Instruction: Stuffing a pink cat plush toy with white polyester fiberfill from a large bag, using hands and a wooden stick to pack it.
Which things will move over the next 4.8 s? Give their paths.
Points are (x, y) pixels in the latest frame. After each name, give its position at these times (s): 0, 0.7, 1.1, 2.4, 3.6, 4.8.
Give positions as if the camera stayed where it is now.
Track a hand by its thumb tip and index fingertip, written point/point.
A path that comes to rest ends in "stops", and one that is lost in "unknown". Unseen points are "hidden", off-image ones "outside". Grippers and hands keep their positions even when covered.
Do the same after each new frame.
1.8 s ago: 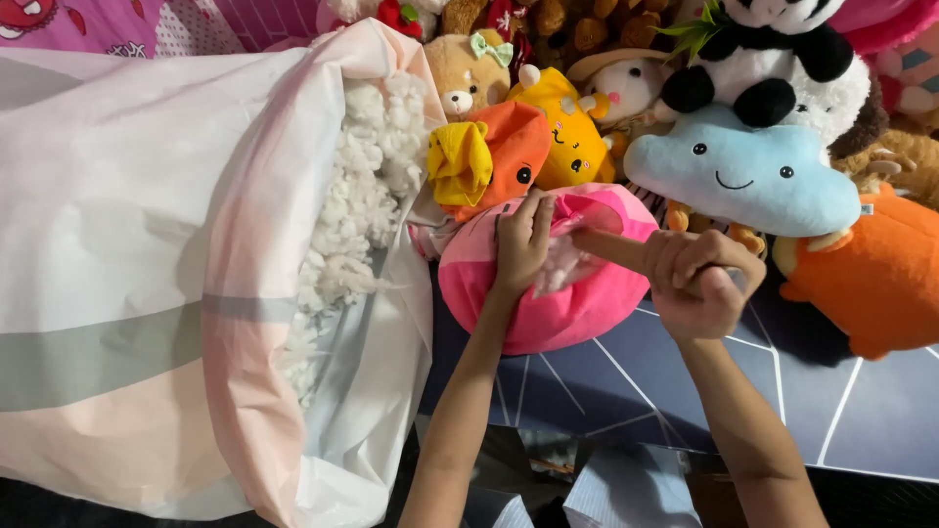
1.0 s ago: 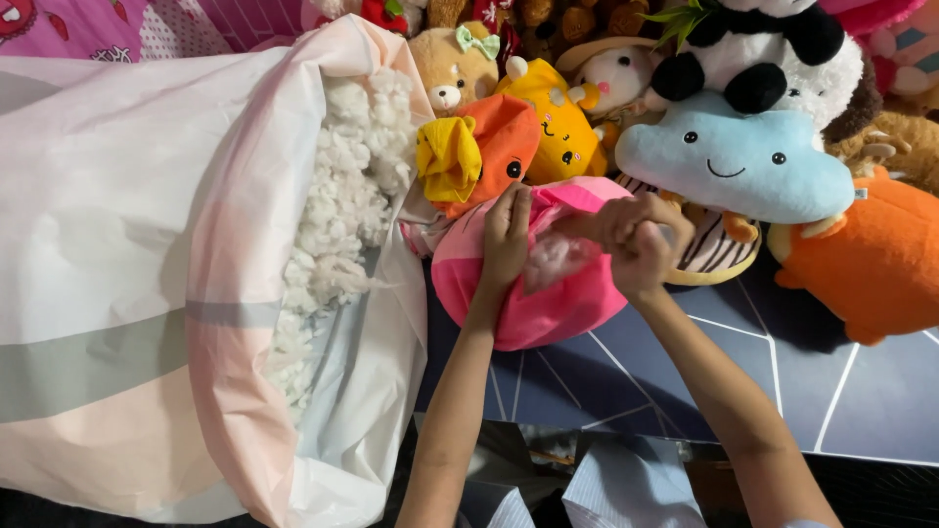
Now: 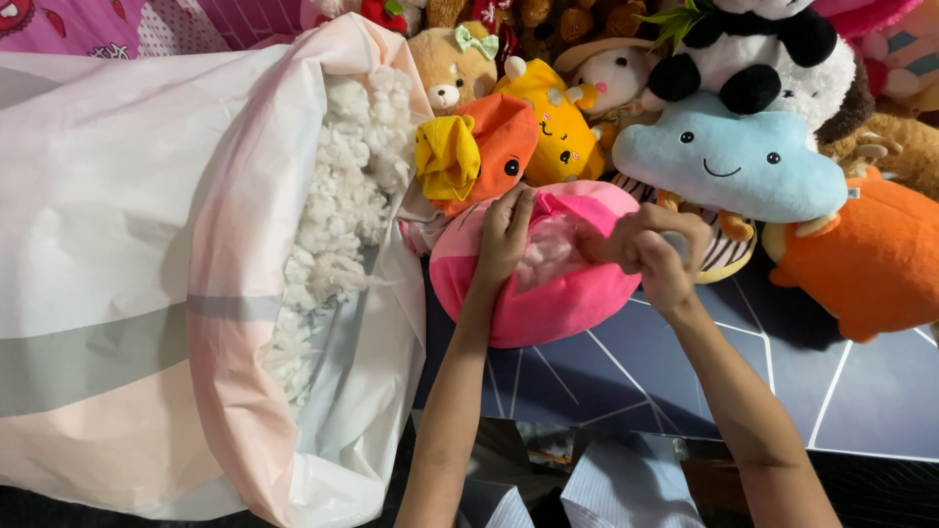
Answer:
wooden stick: (622, 248) (611, 249) (583, 251) (601, 250) (582, 260) (605, 258)
right hand: (637, 235)/(630, 261) (653, 233)/(634, 252) (603, 247)/(595, 267) (660, 231)/(636, 258) (626, 230)/(607, 261) (634, 221)/(629, 265)

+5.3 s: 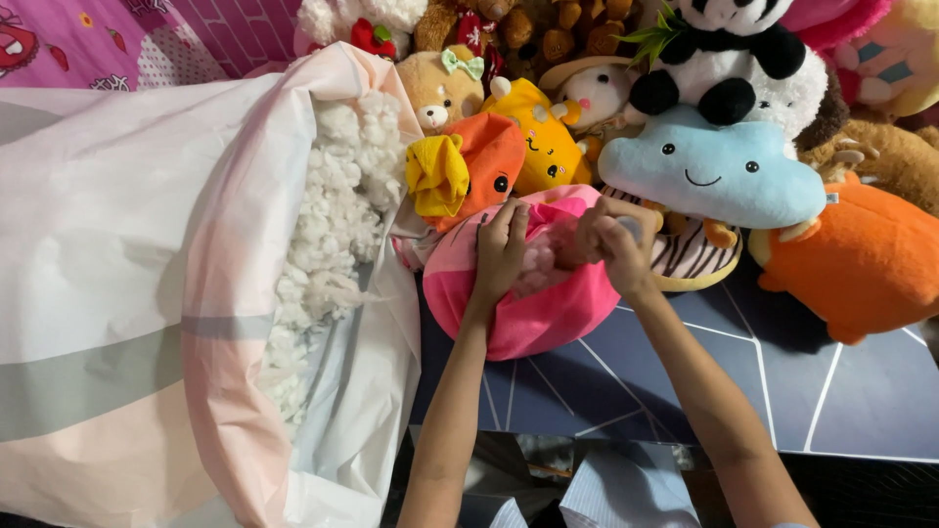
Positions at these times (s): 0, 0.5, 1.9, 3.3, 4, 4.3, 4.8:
right hand: (597, 217)/(595, 245) (614, 211)/(601, 238) (633, 231)/(615, 255) (599, 233)/(590, 256) (670, 234)/(641, 254) (582, 243)/(579, 264) (622, 257)/(611, 278)

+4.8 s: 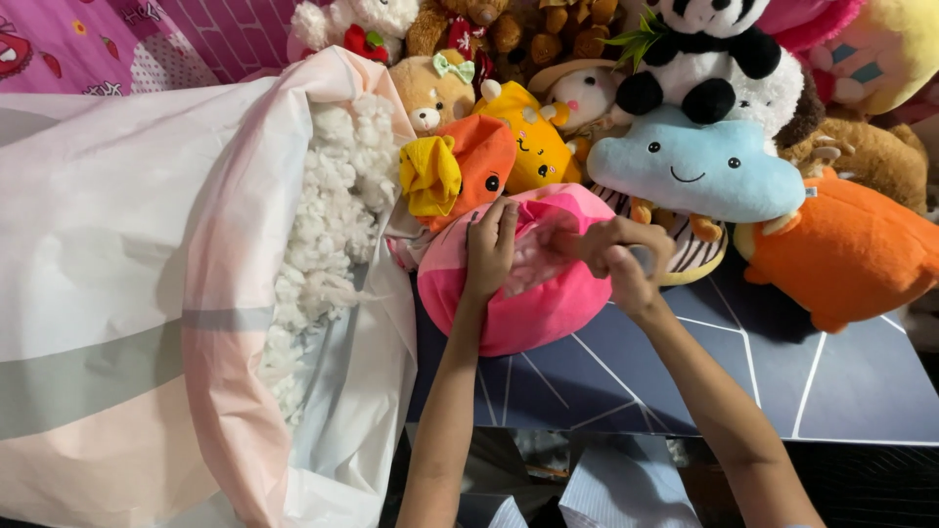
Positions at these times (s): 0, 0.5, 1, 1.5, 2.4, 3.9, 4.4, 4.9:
wooden stick: (587, 246) (691, 301) (679, 294) stops
left hand: (510, 203)/(522, 223) (513, 219)/(527, 210) (457, 332)/(418, 251) (456, 357)/(384, 301) (328, 451)/(282, 429) (338, 440)/(298, 410) (334, 435)/(296, 395) (336, 432)/(305, 396)
right hand: (608, 247)/(598, 269) (641, 321)/(661, 309) (599, 323)/(613, 303) (604, 319)/(615, 285) (303, 306)/(316, 236) (353, 265)/(358, 243) (351, 336)/(326, 284) (324, 179)/(347, 100)

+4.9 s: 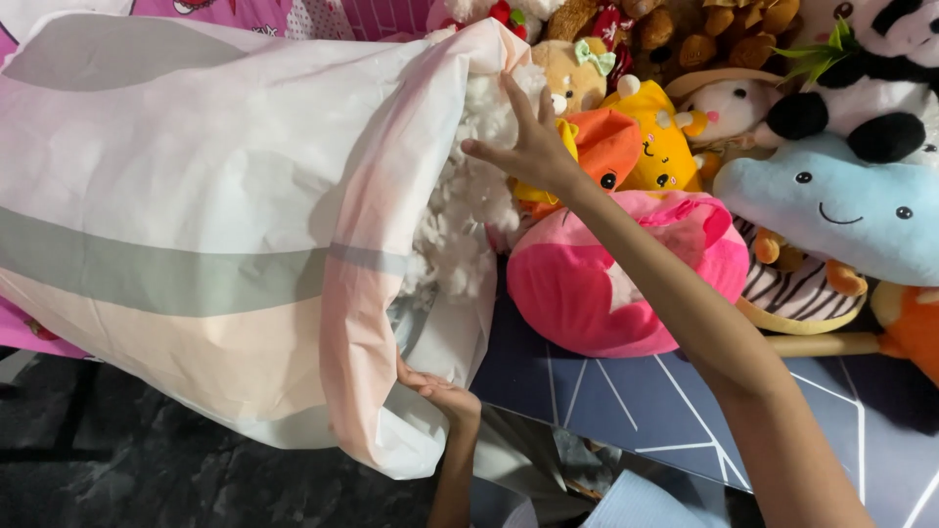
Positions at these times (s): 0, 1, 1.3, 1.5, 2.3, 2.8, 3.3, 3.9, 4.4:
clump of white fiberfill: hidden hidden hidden hidden hidden hidden (496, 201) (518, 194) (562, 159)
left hand: (419, 392)/(393, 351) (422, 394)/(393, 342) (423, 393)/(393, 340) (424, 391)/(392, 338) (453, 340)/(420, 318) (461, 334)/(412, 312) (417, 325)/(421, 308) (439, 321)/(439, 300) (423, 338)/(415, 303)
right hand: (466, 150)/(502, 76) (471, 195)/(446, 155) (503, 192)/(517, 154) (526, 178)/(540, 151) (466, 301)/(463, 266) (478, 265)/(496, 212) (478, 247)/(500, 197) (502, 231)/(534, 181) (544, 203)/(585, 164)

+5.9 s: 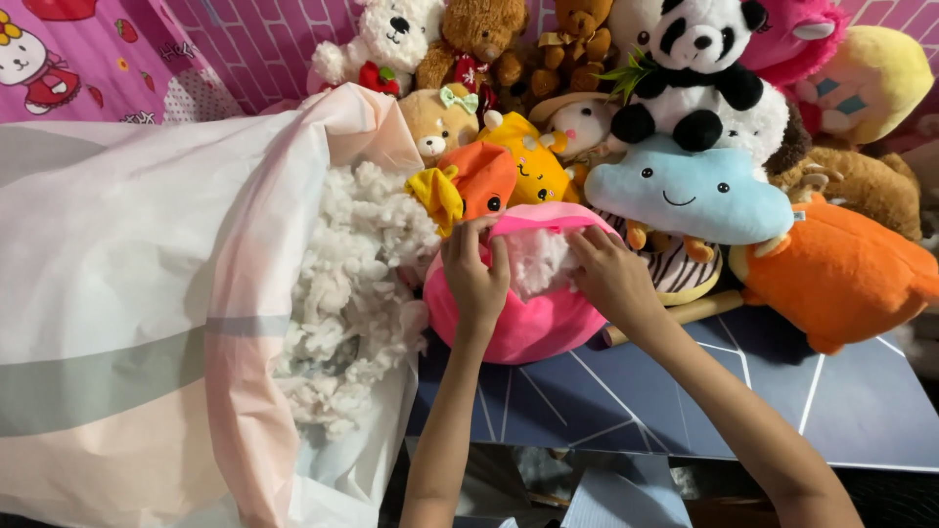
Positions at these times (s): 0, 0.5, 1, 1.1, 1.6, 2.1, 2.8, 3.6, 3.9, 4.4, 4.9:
left hand: (494, 236)/(497, 227) (513, 250)/(515, 234) (527, 250)/(531, 245) (530, 252)/(533, 247) (536, 260)/(536, 257) (523, 253)/(527, 250) (506, 247)/(513, 237) (334, 446)/(303, 406) (336, 448)/(300, 406) (312, 467)/(277, 436) (299, 445)/(284, 413)
right hand: (577, 272)/(571, 242) (559, 284)/(547, 248) (562, 264)/(568, 259) (567, 280)/(570, 272) (581, 300)/(589, 288) (569, 304)/(568, 293) (582, 294)/(591, 295) (375, 384)/(361, 333) (370, 385)/(336, 361) (397, 362)/(372, 318) (336, 422)/(343, 337)

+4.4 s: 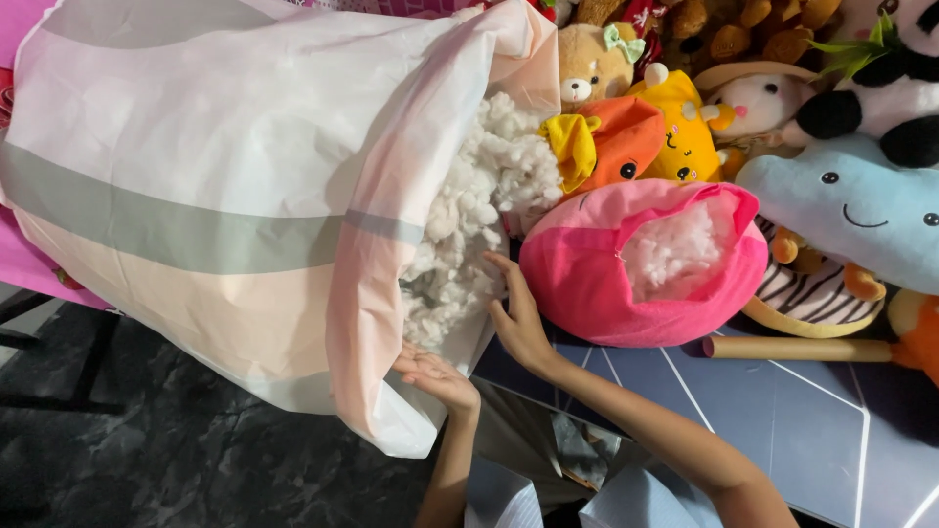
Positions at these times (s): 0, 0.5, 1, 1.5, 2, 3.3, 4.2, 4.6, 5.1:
clump of white fiberfill: hidden hidden (440, 279) (469, 281) (446, 286) (532, 247) (543, 214) (589, 207) (691, 236)
left hand: (400, 376)/(372, 337) (388, 352)/(378, 318) (403, 345)/(402, 299) (415, 362)/(405, 310) (390, 367)/(367, 334) (419, 358)/(395, 318) (444, 280)/(441, 266) (478, 314)/(452, 272) (628, 265)/(614, 239)
right hand: (496, 303)/(485, 254) (427, 342)/(450, 264) (452, 314)/(448, 282) (479, 294)/(479, 268) (451, 316)/(453, 258) (548, 269)/(546, 238) (551, 237)/(555, 208) (590, 227)/(601, 199) (695, 253)/(691, 228)

